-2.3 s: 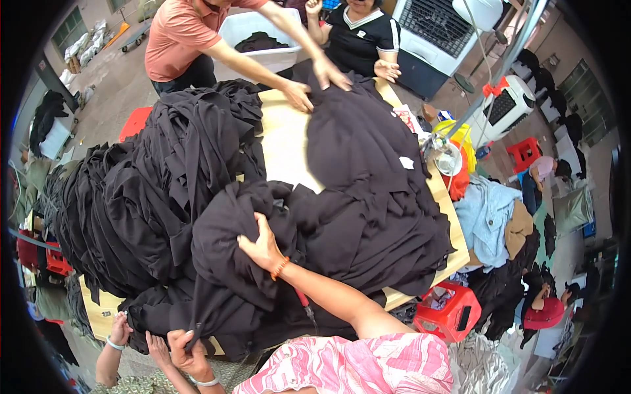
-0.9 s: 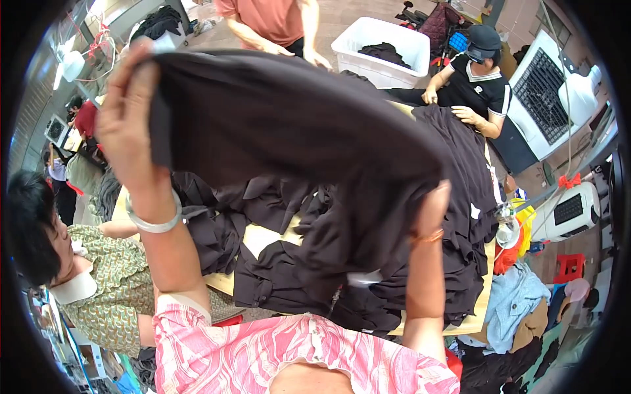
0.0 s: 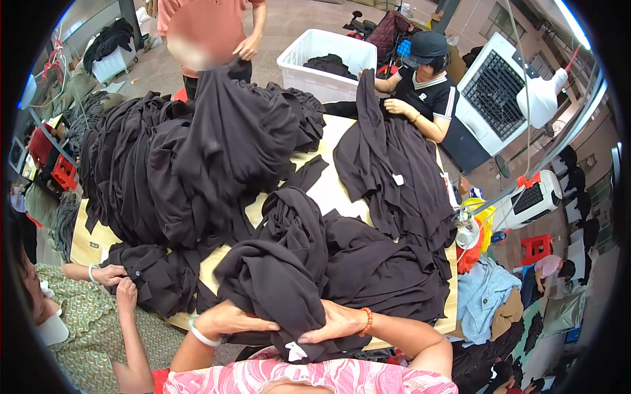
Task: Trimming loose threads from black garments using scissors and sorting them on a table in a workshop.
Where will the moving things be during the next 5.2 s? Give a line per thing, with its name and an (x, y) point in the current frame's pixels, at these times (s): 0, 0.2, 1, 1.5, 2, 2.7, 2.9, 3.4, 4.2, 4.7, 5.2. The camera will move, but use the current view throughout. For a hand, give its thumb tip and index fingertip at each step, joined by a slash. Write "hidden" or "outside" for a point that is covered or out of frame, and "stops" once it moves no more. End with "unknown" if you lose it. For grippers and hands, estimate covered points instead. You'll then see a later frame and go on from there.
red air blow gun with metal nozzle: (300, 316) (300, 316) (300, 316) (309, 293) (327, 287) (407, 270) (383, 288) (353, 310) (301, 334) (311, 333) (301, 341)
black buttoned shirt: (276, 276) (299, 264) (290, 238) (232, 263) (230, 273) (290, 288) (282, 281) (282, 281) (280, 280) stops
left hand: (268, 328)/(274, 312) (255, 302)/(250, 295) (291, 274)/(274, 248) (207, 247)/(209, 245) (209, 249)/(212, 245) (210, 289)/(211, 280) (204, 300)/(204, 296) (253, 314)/(254, 317) (238, 305)/(241, 303) (238, 332)/(235, 325) (233, 326)/(233, 323)
right hand: (304, 338)/(290, 297) (317, 244)/(309, 229) (306, 252)/(314, 250) (301, 298)/(318, 302) (312, 298)/(310, 296) (388, 279)/(388, 283) (371, 298)/(377, 304) (344, 318)/(341, 310) (304, 338)/(309, 331) (314, 338)/(314, 331) (304, 348)/(312, 340)

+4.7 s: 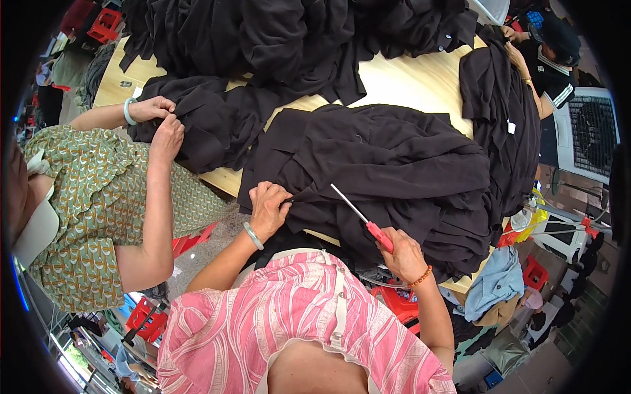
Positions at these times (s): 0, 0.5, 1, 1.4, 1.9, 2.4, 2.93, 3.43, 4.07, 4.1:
red air blow gun with metal nozzle: (380, 236) (367, 243) (376, 223) (425, 189) (397, 185) (469, 147) (446, 182) (414, 219) (383, 217) (383, 219)
black buttoned shirt: (365, 163) (373, 162) (394, 166) (390, 165) (381, 160) (379, 163) (370, 167) (372, 167) (370, 162) (370, 162)
left hand: (289, 204)/(290, 195) (289, 197)/(292, 193) (319, 127)/(324, 120) (312, 106)/(306, 85) (284, 199)/(284, 190) (297, 150)/(289, 132) (315, 218)/(314, 206) (312, 188)/(316, 193) (311, 176)/(310, 169) (316, 188)/(313, 176)
right hand: (380, 243)/(382, 236) (368, 253)/(378, 246) (384, 232)/(383, 219) (419, 196)/(424, 194) (388, 202)/(392, 197) (451, 154)/(453, 150) (427, 201)/(433, 187) (404, 230)/(410, 220) (376, 227)/(384, 220) (377, 229)/(384, 221)

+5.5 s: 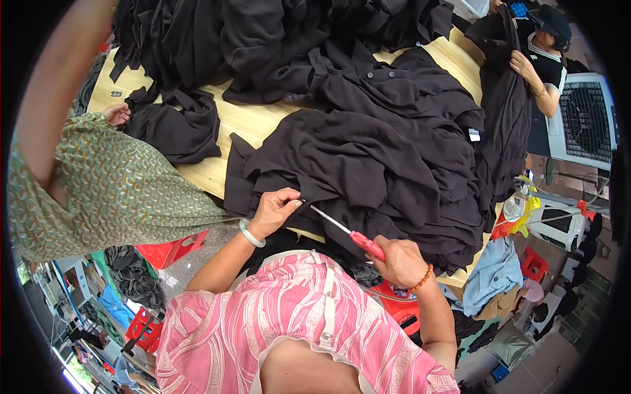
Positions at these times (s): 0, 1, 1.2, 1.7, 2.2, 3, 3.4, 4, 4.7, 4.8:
red air blow gun with metal nozzle: (368, 245) (449, 191) (459, 183) (473, 153) (450, 129) (421, 253) (412, 247) (408, 218) (462, 209) (463, 215)
black buttoned shirt: (350, 167) (257, 174) stops
black buttoned shirt: (409, 94) (423, 96) (432, 92) (396, 140) (392, 144) (387, 157) (387, 153) (384, 147) (377, 148) (376, 149)
left hand: (299, 203)/(301, 199) (348, 99)/(364, 76) (357, 99)/(367, 85) (348, 222)/(331, 207) (331, 222)/(321, 218) (335, 196)/(332, 194) (328, 191)/(323, 181) (313, 144)/(315, 153) (331, 190)/(322, 173) (332, 197)/(321, 178)
right hand: (366, 260)/(377, 252) (412, 206)/(408, 210) (421, 201)/(414, 208) (436, 169)/(434, 175) (422, 153)/(433, 139) (405, 262)/(409, 256) (392, 258)/(399, 248) (389, 231)/(398, 226) (440, 206)/(438, 202) (449, 208)/(445, 205)

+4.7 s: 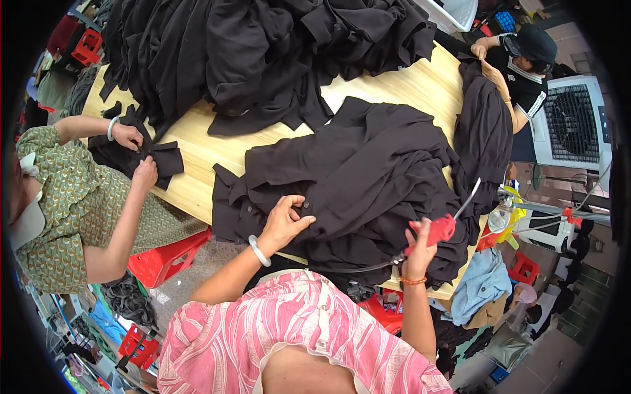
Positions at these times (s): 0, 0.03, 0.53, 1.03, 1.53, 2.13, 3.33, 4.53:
red air blow gun with metal nozzle: (437, 231) (439, 237) (433, 258) (427, 234) stops
black buttoned shirt: (355, 172) (355, 173) (363, 171) (359, 170) (361, 165) (358, 166) (368, 155) (383, 152)
left hand: (312, 213)/(303, 197) (313, 220)/(303, 202) (311, 211)/(306, 206) (307, 212)/(308, 207) (291, 198)/(292, 187) (296, 167)/(295, 168) (315, 201)/(316, 202) (387, 164)/(371, 169)
right hand: (420, 226)/(419, 221) (431, 226)/(427, 223) (437, 232)/(444, 226) (421, 241)/(433, 255) (300, 178)/(298, 170) (303, 174)/(310, 171) (331, 199)/(331, 195) (403, 173)/(404, 162)

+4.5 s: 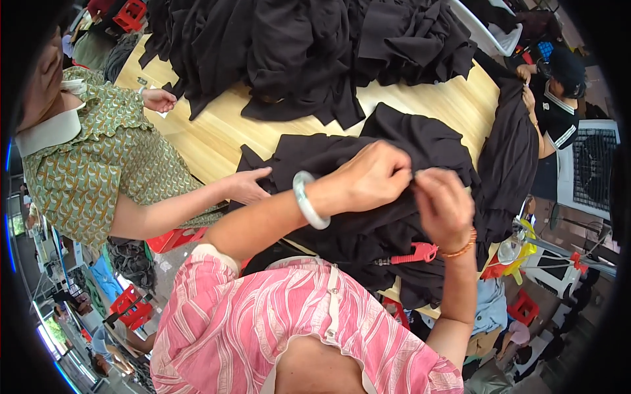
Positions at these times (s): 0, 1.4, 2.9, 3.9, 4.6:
black buttoned shirt: (404, 163) (456, 158) (423, 173) (430, 188) (424, 186)
left hand: (405, 175)/(391, 177) (437, 173)/(454, 170) (373, 260)/(377, 246) (382, 227)/(387, 224) (372, 220)/(375, 221)
right hand: (419, 185)/(421, 175) (475, 165)/(480, 167) (414, 228)/(417, 225) (400, 238)/(405, 233) (409, 224)/(413, 218)

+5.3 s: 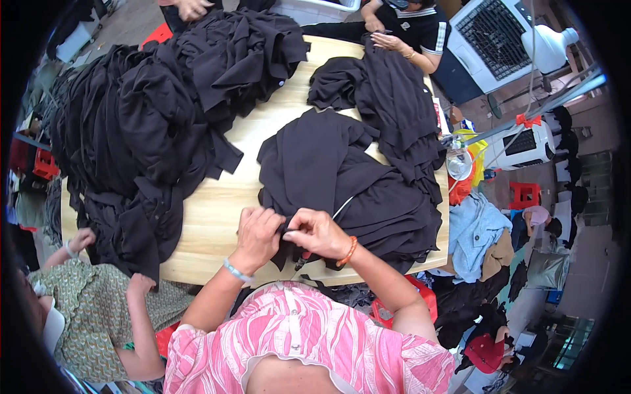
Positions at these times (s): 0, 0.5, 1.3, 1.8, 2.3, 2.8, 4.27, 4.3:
black buttoned shirt: (311, 167) (301, 168) (303, 166) (308, 160) (315, 152) (310, 158) (315, 5) outside
left hand: (276, 230)/(281, 222) (289, 234)/(286, 226) (290, 224)/(293, 219) (285, 223)/(279, 211) (276, 219)/(278, 212) (279, 219)/(282, 211) (255, 214)/(249, 196) (263, 216)/(258, 198)
right hand: (287, 235)/(294, 234) (303, 198)/(303, 199) (299, 220)/(301, 218) (299, 224)/(302, 216) (293, 218)/(294, 209) (294, 210)/(295, 207) outside outside

